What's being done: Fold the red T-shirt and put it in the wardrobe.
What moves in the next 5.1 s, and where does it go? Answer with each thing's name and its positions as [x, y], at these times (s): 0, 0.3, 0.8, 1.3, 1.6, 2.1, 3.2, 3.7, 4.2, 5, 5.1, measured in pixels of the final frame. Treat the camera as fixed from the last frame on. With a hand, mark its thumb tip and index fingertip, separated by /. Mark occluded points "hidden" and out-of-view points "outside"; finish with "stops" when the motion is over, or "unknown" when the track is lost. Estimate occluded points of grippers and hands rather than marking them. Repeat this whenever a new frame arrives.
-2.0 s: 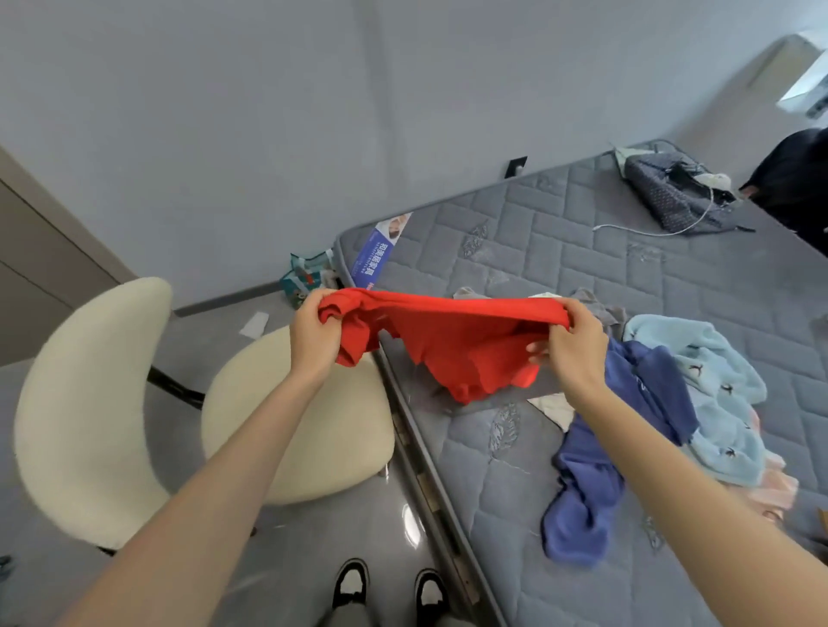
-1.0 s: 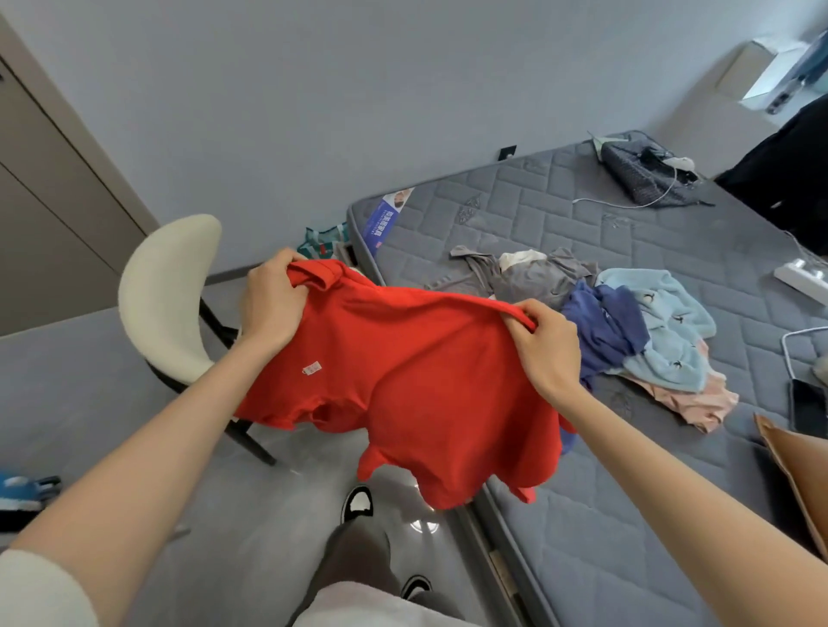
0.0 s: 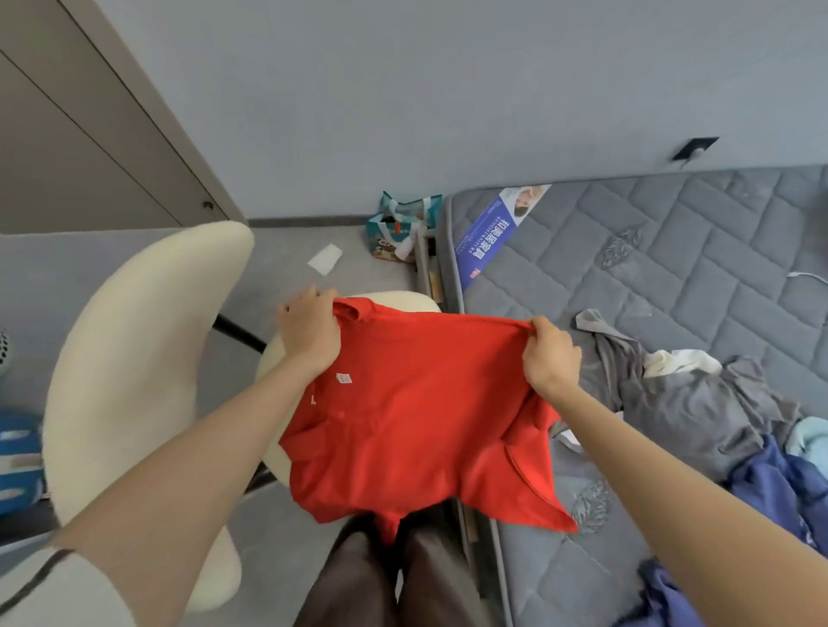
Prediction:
red polo T-shirt: [427, 407] [425, 404] [414, 408] [410, 402] [405, 395] [404, 388] [413, 405] [401, 407] [409, 418] [409, 438] [406, 435]
left hand: [325, 307]/[332, 292] [340, 360]/[328, 331] [338, 366]/[319, 348] [302, 349]/[291, 350] [327, 324]/[318, 313] [345, 279]/[335, 277] [331, 309]/[328, 306] [318, 380]/[308, 369] [318, 512]/[286, 502] [325, 537]/[314, 541] [322, 518]/[299, 514]
right hand: [542, 337]/[531, 331] [494, 347]/[486, 323] [414, 348]/[406, 333] [389, 322]/[399, 301] [382, 299]/[398, 293] [395, 292]/[393, 285] [405, 328]/[409, 326] [397, 393]/[395, 396] [406, 508]/[400, 513] [400, 536]/[415, 527] [397, 517]/[403, 509]

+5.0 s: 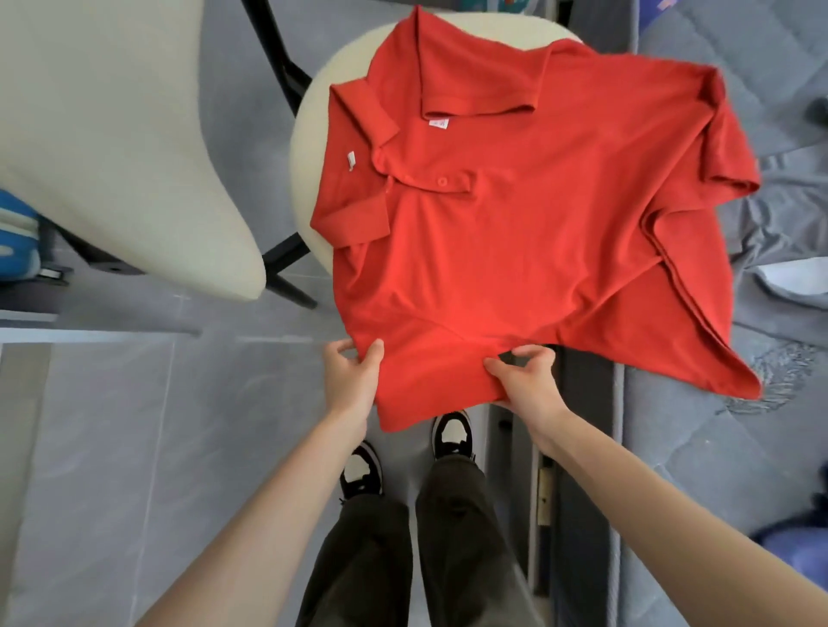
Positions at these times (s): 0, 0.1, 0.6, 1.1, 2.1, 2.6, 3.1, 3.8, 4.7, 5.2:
red polo T-shirt: [530, 220] [528, 211] [544, 185] [529, 177] [518, 175] [486, 156] [498, 161] [499, 165] [506, 183] [416, 113]
left hand: [379, 338]/[361, 342] [379, 308]/[343, 304] [384, 272]/[379, 246] [417, 235]/[307, 219] [356, 221]/[355, 218] [378, 203]/[377, 169] [516, 194]/[490, 215] [535, 247]/[508, 191] [451, 223]/[372, 200] [293, 117]/[271, 84]
right hand: [486, 358]/[508, 352] [492, 328]/[501, 320] [534, 259]/[527, 248] [464, 96]/[418, 84] [413, 33]/[408, 47] [482, 3]/[463, 7] [489, 71]/[481, 97] [579, 112]/[537, 110] [473, 97]/[415, 64] outside

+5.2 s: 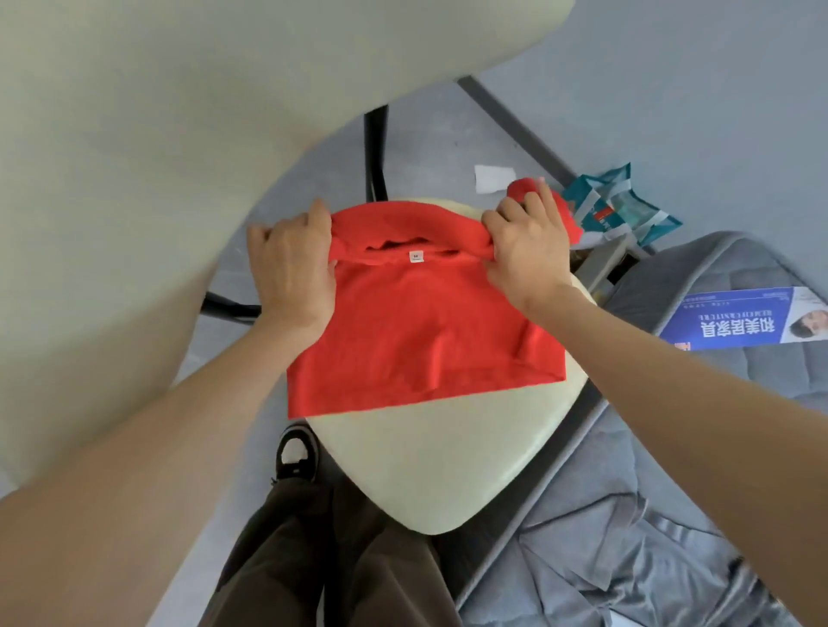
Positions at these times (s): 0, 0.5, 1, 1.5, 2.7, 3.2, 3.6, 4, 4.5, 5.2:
red polo T-shirt: [427, 310] [427, 283] [435, 289] [460, 345] [457, 347] [454, 350] [446, 356] [458, 361] [450, 354] [451, 360]
left hand: [322, 260]/[318, 236] [329, 321]/[357, 278] [378, 333]/[398, 277] [410, 370]/[438, 331] [367, 325]/[407, 300] [338, 311]/[392, 281] [418, 355]/[458, 331] [428, 372]/[458, 335] [359, 321]/[343, 285] [406, 347]/[422, 304]
right hand: [506, 246]/[501, 228] [499, 339]/[499, 307] [473, 349]/[474, 304] [552, 415]/[540, 371] [536, 454]/[555, 411] [547, 412]/[542, 410] [482, 424]/[505, 406] [578, 466]/[569, 467] [557, 440]/[550, 446] [526, 413]/[559, 367]

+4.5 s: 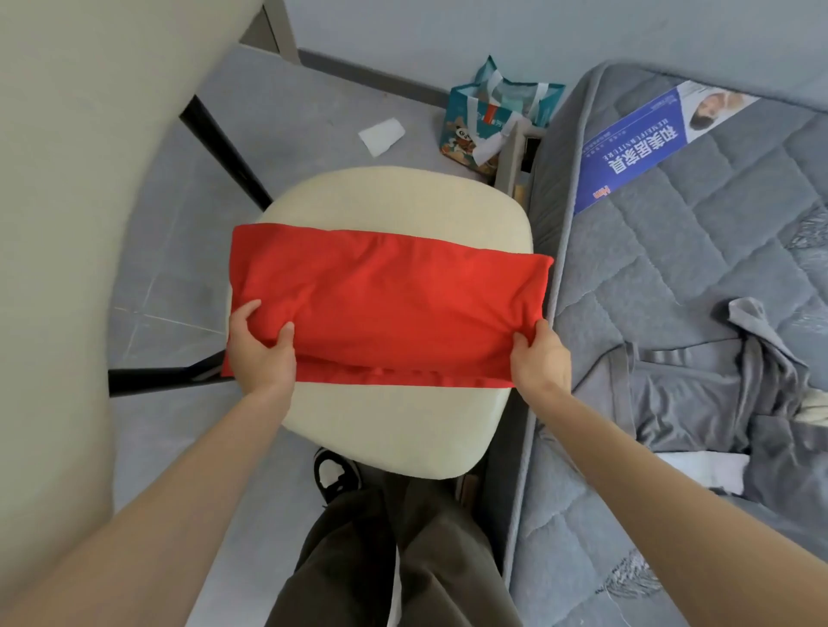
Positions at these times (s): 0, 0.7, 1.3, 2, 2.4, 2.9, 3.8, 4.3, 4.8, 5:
red polo T-shirt: [388, 308] [390, 312] [399, 313] [408, 332] [415, 349] [409, 350] [414, 176] [407, 343] [409, 334] [409, 356]
left hand: [290, 322]/[259, 298] [342, 321]/[335, 276] [353, 299]/[341, 262] [386, 298]/[374, 262] [377, 290]/[341, 278] [373, 280]/[362, 279] [329, 231]/[315, 220] [378, 402]/[353, 396] [371, 330]/[357, 324] [351, 326]/[346, 308]
right hand: [523, 332]/[521, 340] [483, 323]/[490, 266] [481, 295]/[489, 259] [488, 337]/[468, 333] [454, 283]/[493, 282] [470, 286]/[480, 284] [503, 207]/[517, 192] [478, 408]/[487, 385] [446, 344]/[459, 327] [451, 322]/[454, 301]

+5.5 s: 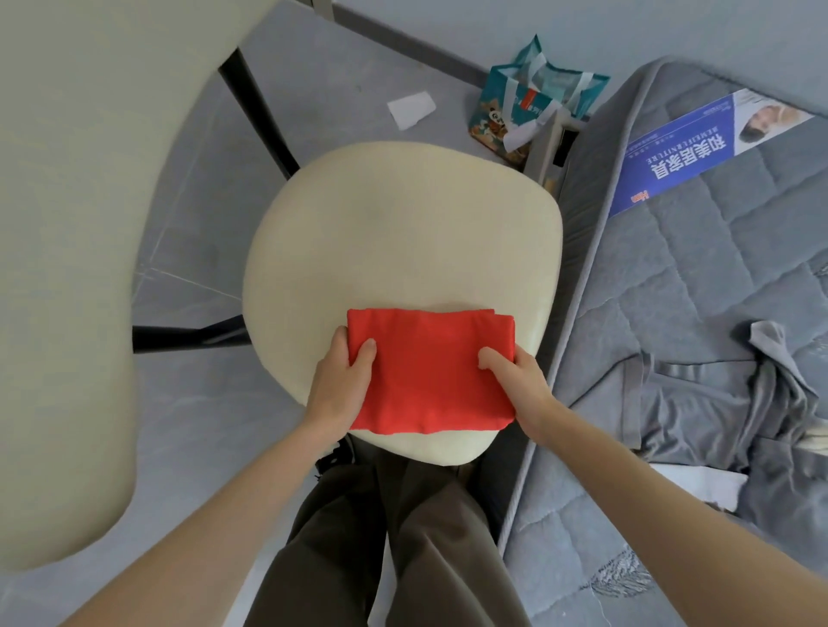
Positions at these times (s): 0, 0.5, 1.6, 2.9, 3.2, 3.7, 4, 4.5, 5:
red polo T-shirt: [430, 370] [429, 377] [439, 407] hidden hidden hidden hidden hidden hidden
left hand: [370, 335]/[374, 338] [391, 344]/[361, 321] [377, 362]/[375, 369] unknown
right hand: [474, 353]/[473, 342] [457, 358]/[491, 322] [488, 361]/[500, 358] unknown

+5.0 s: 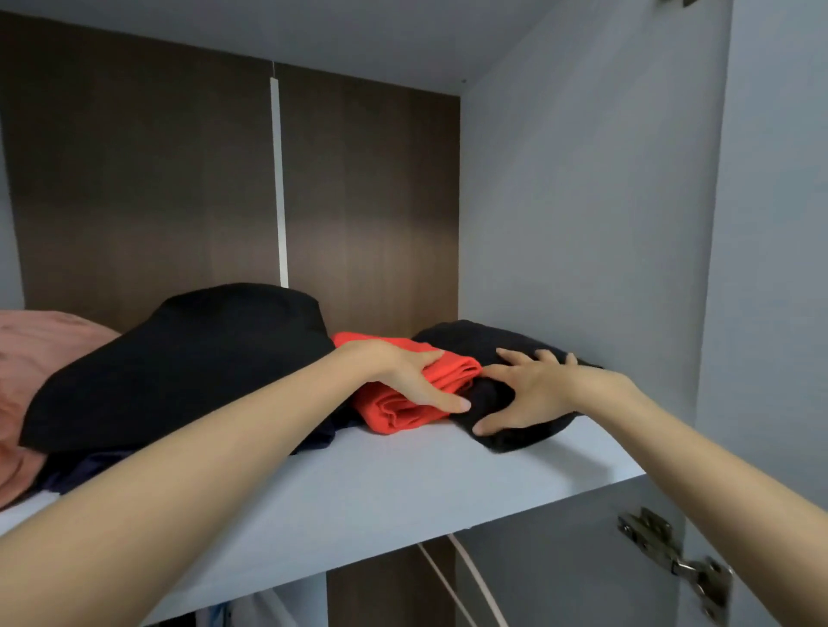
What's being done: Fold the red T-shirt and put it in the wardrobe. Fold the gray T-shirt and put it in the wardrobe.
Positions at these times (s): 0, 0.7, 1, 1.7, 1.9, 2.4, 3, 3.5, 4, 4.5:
red polo T-shirt: [395, 388] [397, 361] [415, 380] [415, 380] hidden hidden hidden hidden hidden hidden
left hand: [464, 405]/[442, 352] [434, 407]/[428, 357] [494, 407]/[482, 354] unknown
right hand: [472, 430]/[471, 369] [472, 397]/[473, 370] [588, 396]/[555, 379] unknown

